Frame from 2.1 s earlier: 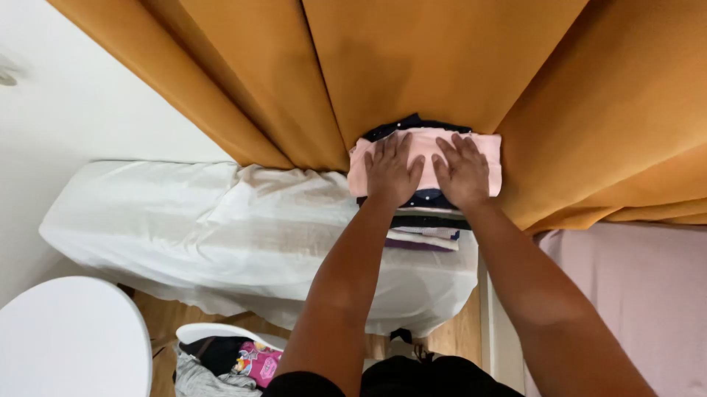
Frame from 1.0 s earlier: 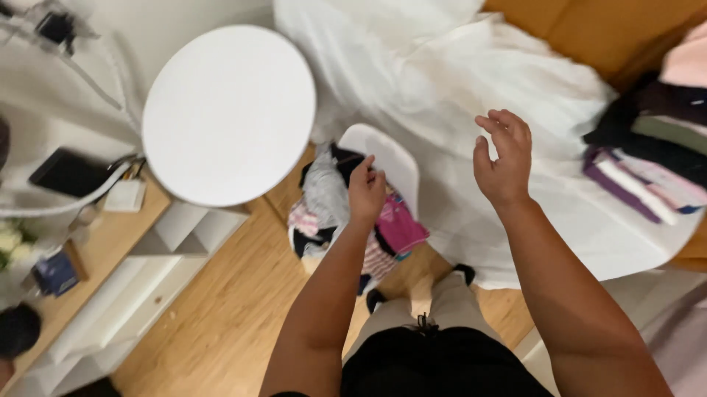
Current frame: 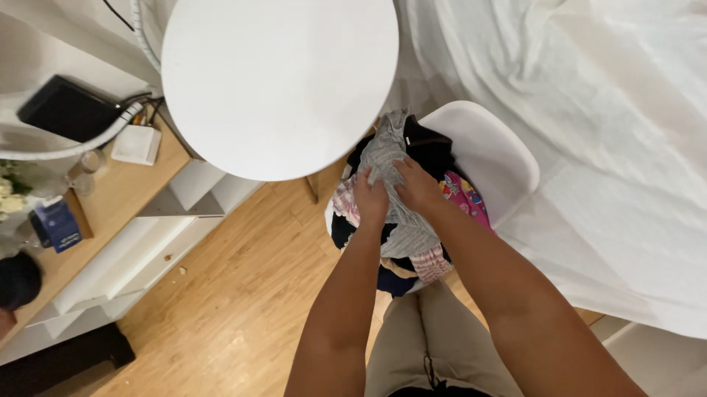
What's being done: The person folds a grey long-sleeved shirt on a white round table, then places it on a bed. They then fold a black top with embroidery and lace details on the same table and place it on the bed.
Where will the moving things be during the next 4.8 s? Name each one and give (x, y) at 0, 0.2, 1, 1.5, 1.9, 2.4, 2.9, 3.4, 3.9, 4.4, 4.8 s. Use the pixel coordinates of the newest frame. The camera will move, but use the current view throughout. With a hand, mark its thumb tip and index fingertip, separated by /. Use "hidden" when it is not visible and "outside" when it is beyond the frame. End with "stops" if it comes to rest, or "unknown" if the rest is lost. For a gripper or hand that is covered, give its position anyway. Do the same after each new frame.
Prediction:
grey long-sleeved buttoned shirt: (393, 187) (390, 177) (402, 216) (325, 223) (187, 265) (186, 181) (275, 115) (303, 72) (287, 38) (298, 46) (302, 73)
left hand: (380, 178)/(370, 167) (379, 170)/(363, 164) (405, 197)/(406, 161) (246, 224)/(245, 212) outside (8, 177)/(11, 184) (121, 92)/(125, 80) (171, 13)/(169, 23) (206, 8)/(219, 24) (203, 43)/(199, 18) (215, 49)/(211, 44)
right hand: (398, 188)/(394, 161) (387, 188)/(392, 158) (409, 185)/(402, 185) (276, 205)/(256, 212) (210, 232)/(184, 231) (237, 144)/(230, 122) (390, 17)/(382, 22) outside outside (301, 77)/(329, 52) (304, 122)/(323, 109)

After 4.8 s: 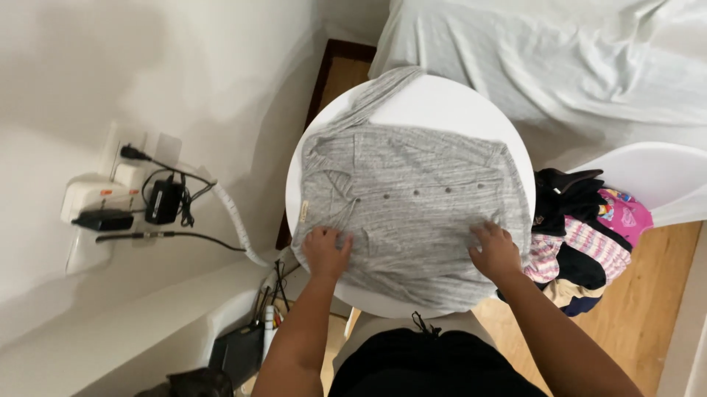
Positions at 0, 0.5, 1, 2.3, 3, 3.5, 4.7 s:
grey long-sleeved buttoned shirt: (411, 201) (411, 199) (414, 191) (400, 176) (401, 163) (400, 171) (426, 194)
left hand: (351, 239)/(340, 235) (460, 237)/(461, 228) (493, 232)/(472, 209) (373, 198)/(338, 176) (394, 246)/(384, 231) (380, 248)/(380, 244) (363, 186)/(363, 182)
right hand: (471, 248)/(475, 226) (501, 167)/(507, 170) (487, 209)/(484, 211) (429, 181)/(438, 142) (473, 194)/(492, 176) (508, 193)/(512, 193) (474, 201)/(474, 191)

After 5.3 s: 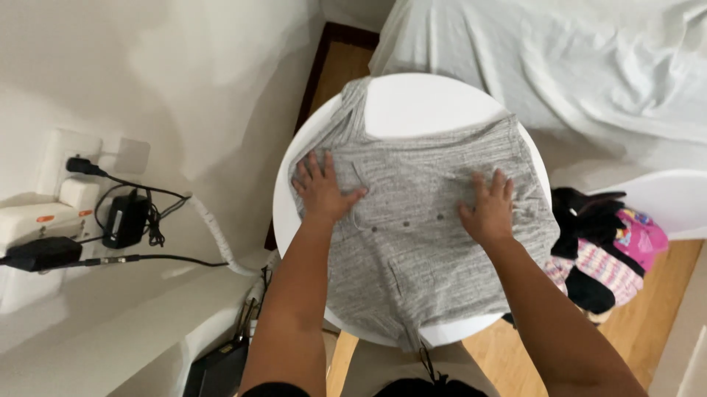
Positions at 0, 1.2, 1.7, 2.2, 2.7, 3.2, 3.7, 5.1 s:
grey long-sleeved buttoned shirt: (420, 226) (410, 189) (412, 197) (411, 220) (405, 184) (411, 192) (408, 209) (428, 209)
left hand: (366, 193)/(325, 153) (410, 337)/(402, 308) (368, 312)/(366, 300) (362, 345)/(361, 323) (334, 239)/(324, 218) (380, 261)/(372, 241) (317, 289)/(302, 276) (357, 249)/(369, 238)
right hand: (460, 205)/(478, 172) (489, 251)/(478, 232) (508, 281)/(501, 263) (530, 287)/(520, 280) (519, 188)/(511, 181) (460, 227)/(479, 193) (470, 236)/(487, 202) (589, 208)/(557, 214)

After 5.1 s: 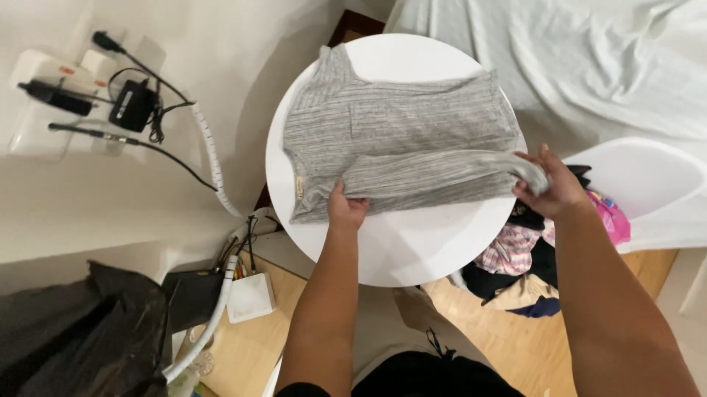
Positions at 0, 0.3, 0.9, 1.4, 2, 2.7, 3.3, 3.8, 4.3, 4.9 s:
grey long-sleeved buttoned shirt: (407, 146) (409, 146) (405, 143) (402, 146) (405, 173) (404, 167) (406, 170) (402, 193) (416, 195) (421, 193)
left hand: (339, 181)/(352, 175) (360, 179)/(364, 178) (351, 184)/(358, 182) (347, 203)/(318, 205) (376, 236)/(365, 212) (344, 148)/(339, 142) (320, 123)/(321, 117) (310, 209)/(310, 202) (407, 200)/(405, 173) (408, 204)/(408, 184)
right hand: (543, 148)/(516, 157) (474, 193)/(460, 197) (504, 146)/(496, 141) (496, 169)/(511, 145) (457, 226)/(455, 198) (426, 141)/(428, 137) (397, 129)/(401, 120) (422, 181)/(418, 176) (442, 181)/(437, 166) (510, 195)/(510, 177)

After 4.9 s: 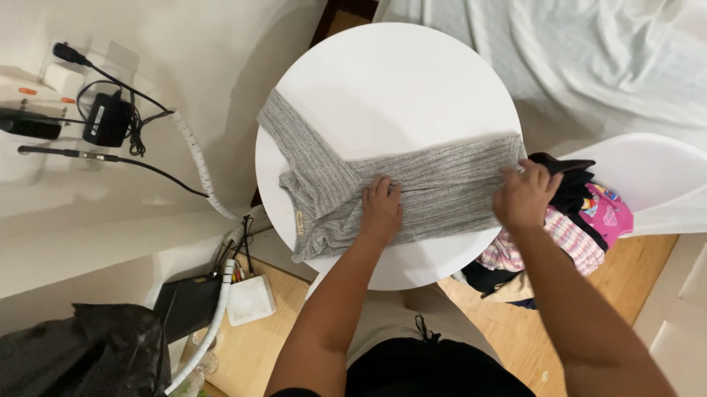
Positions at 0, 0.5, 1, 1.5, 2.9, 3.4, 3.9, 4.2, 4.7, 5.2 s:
grey long-sleeved buttoned shirt: (411, 193) (404, 185) (391, 186) (371, 204) (408, 201) (403, 177) (394, 155) (386, 166) (378, 167) (377, 178)
left hand: (399, 205)/(397, 184) (301, 152)/(287, 141) (283, 121)/(284, 121) (330, 188)/(324, 174) (376, 214)/(375, 197) (368, 169)/(375, 156) (416, 186)/(413, 183) (405, 302)/(407, 265) (392, 271)/(400, 258) (379, 279)/(385, 267)
right hand: (503, 192)/(503, 172) (382, 184)/(378, 153) (288, 131)/(260, 113) (352, 175)/(353, 161) (454, 216)/(466, 192) (477, 192)/(481, 169) (427, 252)/(433, 239) (428, 292)/(422, 263) (417, 285)/(413, 259) (423, 279)/(419, 267)

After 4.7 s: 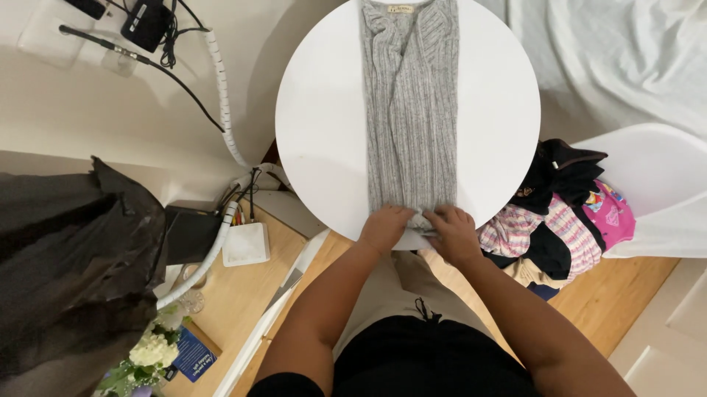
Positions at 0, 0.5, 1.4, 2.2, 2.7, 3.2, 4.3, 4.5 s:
grey long-sleeved buttoned shirt: (411, 116) (409, 124) (414, 100) (419, 100) (419, 96) (418, 87) (410, 130) (415, 117)
left hand: (402, 224)/(412, 213) (389, 224)/(397, 215) (399, 161)/(409, 139) (415, 146)/(415, 124) (413, 146)/(418, 134) (417, 168)/(418, 131) (375, 133)/(387, 114) (385, 91)/(372, 61)
right hand: (425, 240)/(426, 214) (433, 232)/(431, 220) (412, 174)/(417, 141) (429, 142)/(429, 118) (437, 147)/(438, 137) (426, 147)/(428, 122) (454, 130)/(453, 120) (454, 90)/(469, 64)

